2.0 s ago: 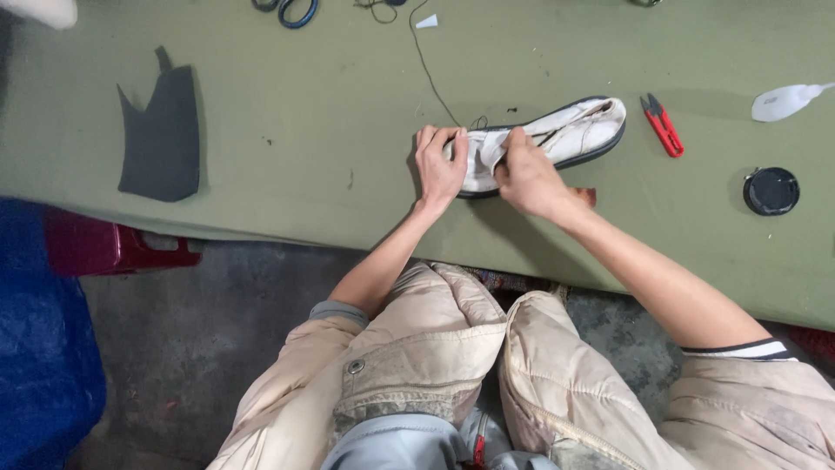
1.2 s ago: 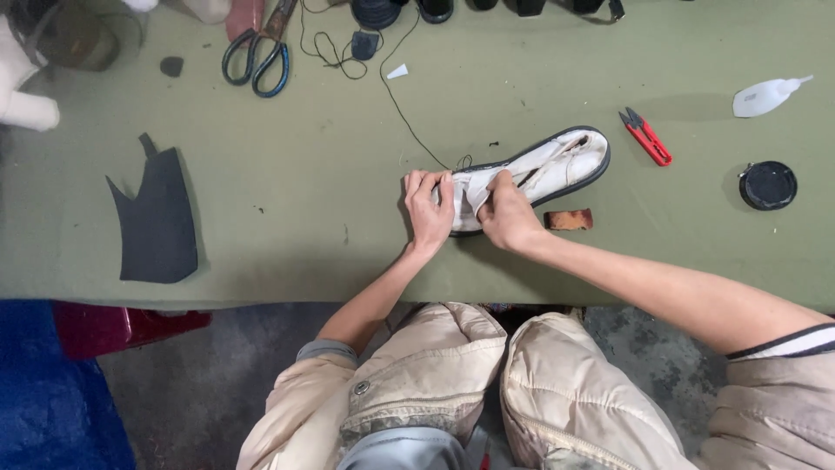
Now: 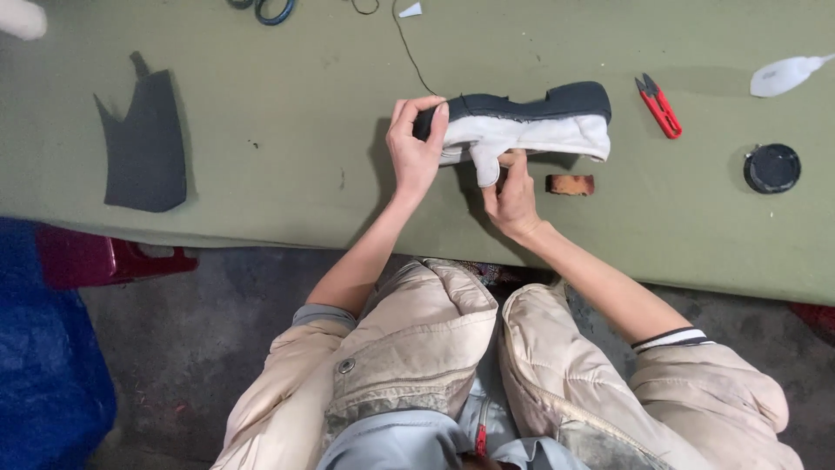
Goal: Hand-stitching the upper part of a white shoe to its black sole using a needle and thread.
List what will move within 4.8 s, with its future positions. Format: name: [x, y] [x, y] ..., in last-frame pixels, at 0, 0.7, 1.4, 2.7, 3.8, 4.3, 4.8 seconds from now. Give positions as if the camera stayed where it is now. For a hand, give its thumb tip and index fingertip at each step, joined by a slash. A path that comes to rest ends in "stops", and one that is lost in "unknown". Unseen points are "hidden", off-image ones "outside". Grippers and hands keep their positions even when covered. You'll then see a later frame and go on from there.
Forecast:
left hand: [442, 110]/[442, 102] [449, 113]/[445, 109] [451, 101]/[449, 104] [454, 118]/[443, 109] [439, 125]/[441, 126] stops
right hand: [491, 174]/[501, 162] [498, 172]/[508, 155] [499, 164]/[503, 156] [491, 171]/[495, 169] [481, 169]/[492, 155] [476, 161]/[489, 151] [479, 146]/[480, 152]

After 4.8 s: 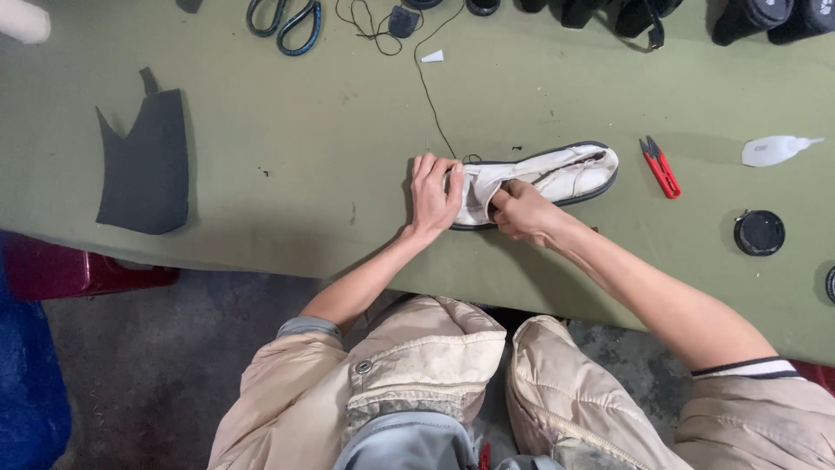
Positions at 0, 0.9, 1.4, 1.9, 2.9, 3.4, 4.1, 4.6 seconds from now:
white shoe with black sole: [530, 183] [534, 173] [534, 175] [534, 178] [539, 187] [544, 195] [550, 212] [540, 232]
left hand: [458, 169]/[458, 171] [460, 166]/[461, 170] [461, 165]/[463, 167] [462, 167]/[464, 171] [462, 167]/[464, 175] [463, 171]/[469, 185] [469, 186]/[468, 188] [468, 221]/[463, 217]
right hand: [494, 195]/[492, 199] [489, 216]/[501, 196] [488, 205]/[499, 200] [495, 188]/[499, 192] [499, 203]/[502, 204] [503, 216]/[507, 214] [510, 239]/[514, 233] [497, 266]/[514, 264]

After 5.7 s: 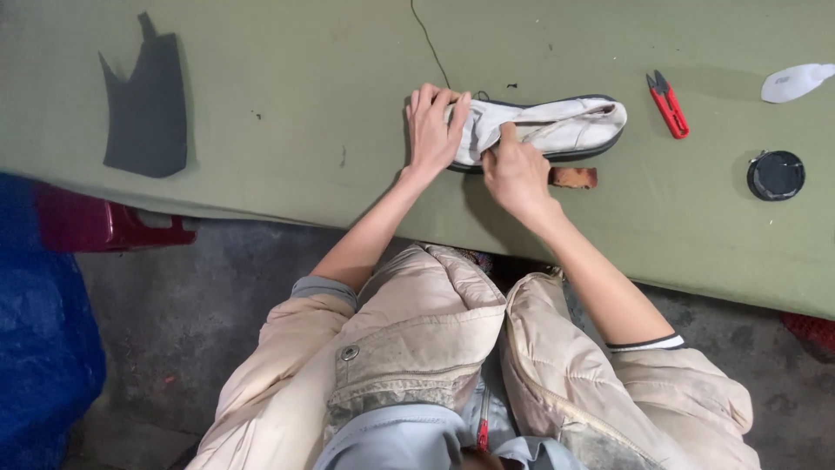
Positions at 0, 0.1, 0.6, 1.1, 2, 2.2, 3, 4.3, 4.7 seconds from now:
white shoe with black sole: [532, 131] [533, 133] [532, 130] [533, 123] [534, 123] [535, 119] [538, 162] [532, 156] [540, 157]
black stitching thread: [431, 46] [431, 46] [431, 46] [431, 46] [431, 46] [431, 46] [431, 46] hidden [458, 65]
left hand: [466, 100]/[460, 107] [465, 98]/[464, 103] [461, 92]/[455, 107] [453, 93]/[457, 102] [452, 98]/[462, 103] [451, 98]/[459, 102] [444, 117]/[455, 112] unknown
right hand: [493, 154]/[504, 139] [487, 153]/[500, 143] [482, 156]/[494, 143] [488, 161]/[491, 142] [483, 141]/[492, 142] [477, 144]/[497, 121] [490, 191]/[509, 177] stops

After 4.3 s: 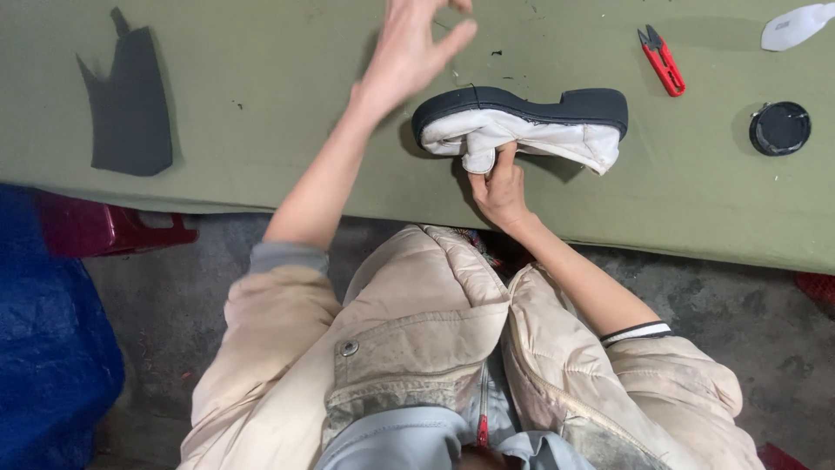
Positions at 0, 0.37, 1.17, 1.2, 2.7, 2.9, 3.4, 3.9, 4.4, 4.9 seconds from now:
white shoe with black sole: [521, 125] [526, 124] [525, 114] [526, 114] [523, 109] [519, 106] [516, 109] [518, 113] [519, 100] [522, 99]
right hand: [475, 163]/[495, 152] [480, 164]/[496, 148] [482, 161]/[493, 148] [482, 161]/[493, 147] [485, 150]/[498, 125] [484, 130]/[498, 118] [469, 121]/[496, 107] [475, 111]/[493, 116] [474, 109]/[485, 117] [470, 110]/[484, 115]

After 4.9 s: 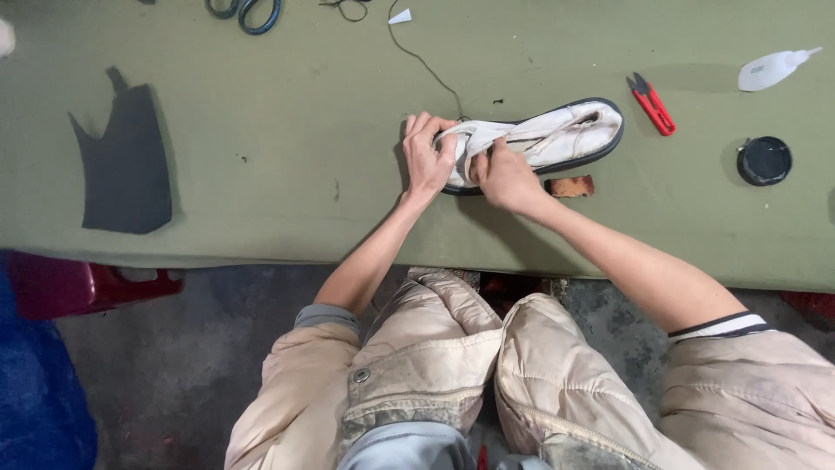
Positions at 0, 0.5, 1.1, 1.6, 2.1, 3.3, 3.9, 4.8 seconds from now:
white shoe with black sole: [528, 145] [531, 146] [498, 159] [496, 160] [496, 166] [495, 158] [492, 161] [488, 161]
black stitching thread: [425, 65] [425, 65] [425, 65] [425, 65] [425, 65] [389, 103] [401, 123] [401, 128]
left hand: [449, 137]/[455, 132] [448, 143]/[456, 136] [433, 184]/[439, 167] [430, 180]/[426, 163] [440, 184]/[431, 158] [424, 169]/[421, 180] [430, 202]/[423, 205] [418, 212]/[416, 214]
right hand: [477, 156]/[489, 160] [480, 165]/[490, 165] [470, 189]/[479, 163] [460, 193]/[468, 177] [460, 198]/[469, 172] [456, 200]/[468, 193] stops

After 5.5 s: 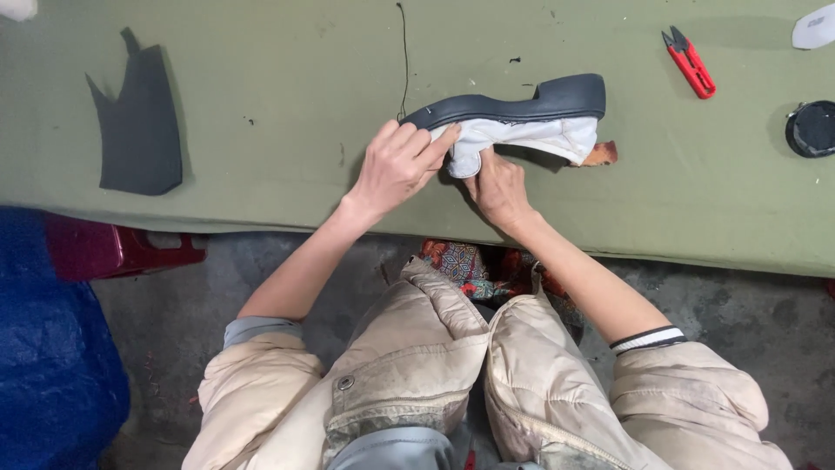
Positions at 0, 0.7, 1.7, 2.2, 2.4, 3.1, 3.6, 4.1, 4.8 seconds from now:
black stitching thread: [406, 81] [409, 80] [401, 82] [403, 82] [403, 80] [401, 73] [399, 67] stops
left hand: [442, 146]/[457, 131] [442, 152]/[459, 132] [452, 153]/[455, 140] [453, 155]/[461, 140] [450, 152]/[455, 142] [443, 143]/[423, 113] [421, 132]/[407, 95] [419, 124]/[403, 92] [420, 124]/[403, 90]
right hand: [468, 168]/[479, 158] [467, 168]/[477, 159] [467, 170]/[477, 161] [466, 168]/[476, 160] [466, 168]/[476, 160] [467, 167]/[479, 158] [464, 154]/[465, 133] [468, 144]/[464, 158] [469, 143]/[465, 149]

